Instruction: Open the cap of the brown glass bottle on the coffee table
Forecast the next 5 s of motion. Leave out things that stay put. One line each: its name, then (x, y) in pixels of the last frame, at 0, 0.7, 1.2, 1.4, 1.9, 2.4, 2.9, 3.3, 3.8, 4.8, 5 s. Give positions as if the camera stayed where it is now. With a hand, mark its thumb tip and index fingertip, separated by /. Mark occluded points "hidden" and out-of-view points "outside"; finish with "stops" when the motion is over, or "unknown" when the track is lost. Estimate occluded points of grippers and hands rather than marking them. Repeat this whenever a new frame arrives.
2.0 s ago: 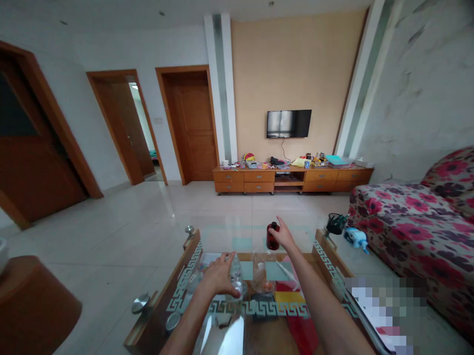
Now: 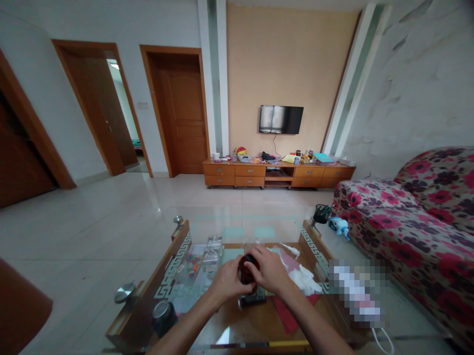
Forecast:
brown glass bottle: (247, 271) (247, 280) (247, 280) (247, 280) (259, 262) (259, 262) (253, 260) (251, 265) stops
clear square glass bottle: (210, 264) (210, 264) (210, 264) (210, 264) (216, 268) (217, 267) (218, 265) (224, 263) (227, 262) (229, 260) (230, 259)
left hand: (252, 285)/(250, 263) (236, 300)/(239, 259) (215, 268)/(214, 250) (213, 269)/(214, 249) (214, 274)/(219, 257) unknown
right hand: (249, 264)/(248, 258) (284, 251)/(285, 249) (275, 246)/(274, 244) (245, 296)/(248, 253) (256, 270)/(261, 243) (256, 272)/(261, 249) (252, 274)/(258, 246) (250, 278)/(253, 251) stops

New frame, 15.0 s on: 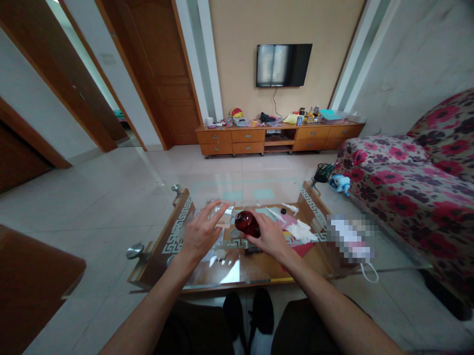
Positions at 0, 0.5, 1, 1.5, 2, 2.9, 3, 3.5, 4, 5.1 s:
brown glass bottle: (247, 224) (247, 224) (247, 224) (247, 224) (247, 224) (247, 224) (248, 224) (247, 224) (248, 224) (259, 226)
clear square glass bottle: (223, 215) (223, 215) (223, 214) (223, 214) (223, 214) (224, 213) (224, 214) (225, 212) (225, 213) (244, 208)
left hand: (217, 223)/(229, 205) (216, 223)/(229, 206) (214, 223)/(229, 206) (216, 222)/(230, 206) (216, 222)/(230, 206) (215, 222)/(231, 207) (215, 222)/(231, 207) (215, 221)/(232, 208) (216, 221)/(234, 207) (236, 212)/(257, 204)
right hand: (247, 235)/(249, 210) (247, 235)/(249, 211) (248, 236)/(248, 211) (248, 236)/(249, 211) (247, 236)/(248, 211) (248, 235)/(248, 211) (248, 236)/(248, 211) (249, 235)/(248, 211) (248, 235)/(248, 211) (258, 238)/(259, 214)

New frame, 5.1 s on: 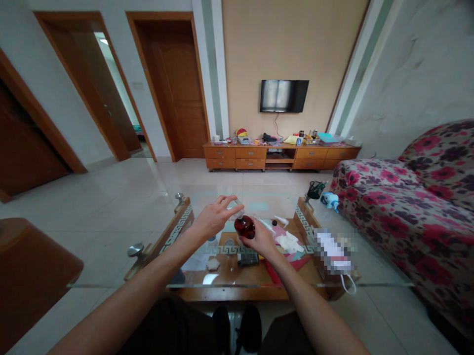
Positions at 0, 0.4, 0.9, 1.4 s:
left hand: (225, 212)/(243, 208) (234, 213)/(249, 210) (241, 215)/(256, 212) (250, 219)/(263, 218)
right hand: (243, 238)/(246, 218) (245, 240)/(249, 219) (247, 241)/(251, 221) (249, 242)/(254, 225)

